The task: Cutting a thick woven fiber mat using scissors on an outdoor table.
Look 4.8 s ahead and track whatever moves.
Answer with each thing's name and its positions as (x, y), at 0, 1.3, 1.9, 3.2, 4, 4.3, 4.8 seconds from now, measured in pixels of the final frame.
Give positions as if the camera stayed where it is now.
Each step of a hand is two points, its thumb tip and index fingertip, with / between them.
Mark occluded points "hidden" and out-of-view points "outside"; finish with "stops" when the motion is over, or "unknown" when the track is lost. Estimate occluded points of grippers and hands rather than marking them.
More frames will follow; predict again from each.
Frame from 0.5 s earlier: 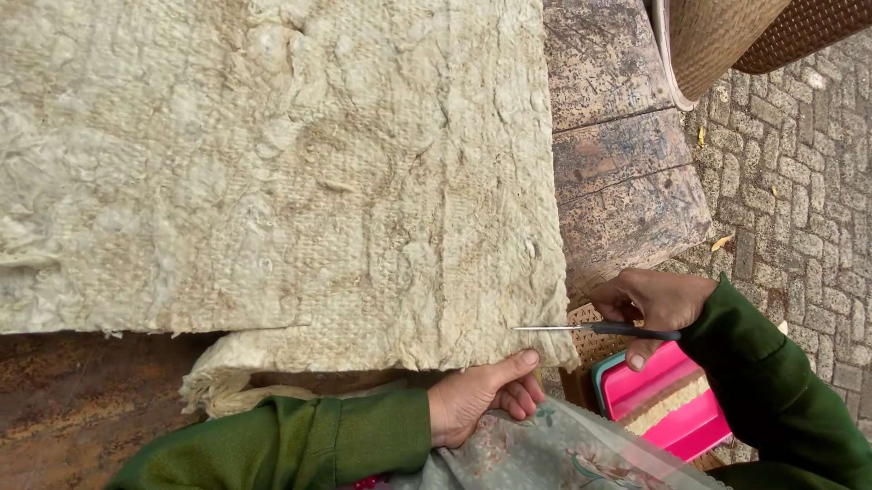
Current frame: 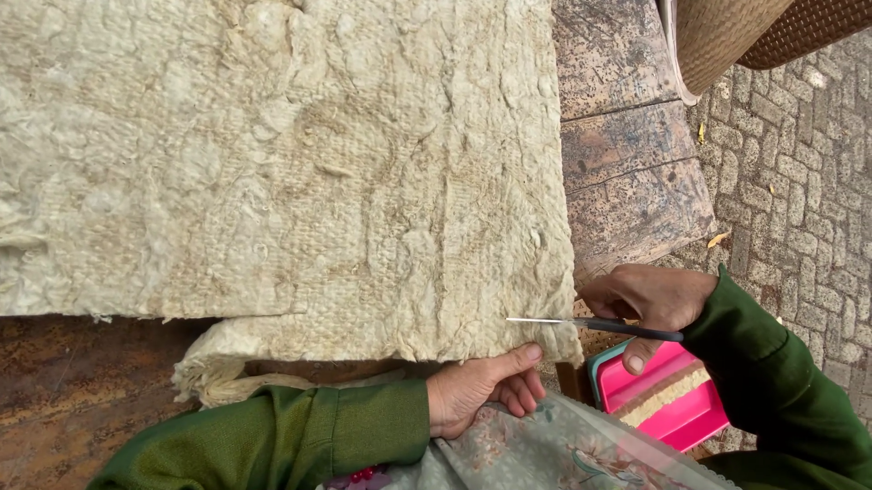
dark-handled scissors: (599, 325) (582, 320) (575, 322) (584, 322) (575, 321) (592, 330) (585, 329)
left hand: (530, 348)/(533, 392) (531, 350)/(530, 387) (533, 351)/(533, 382) (498, 350)/(513, 373) (498, 352)/(508, 372) (503, 354)/(510, 385) (506, 358)/(514, 385)
right hand: (630, 373)/(626, 322) (614, 367)/(615, 313) (602, 369)/(600, 326) (618, 367)/(630, 314) (605, 359)/(617, 325) (631, 391)/(631, 320) (628, 386)/(633, 330)

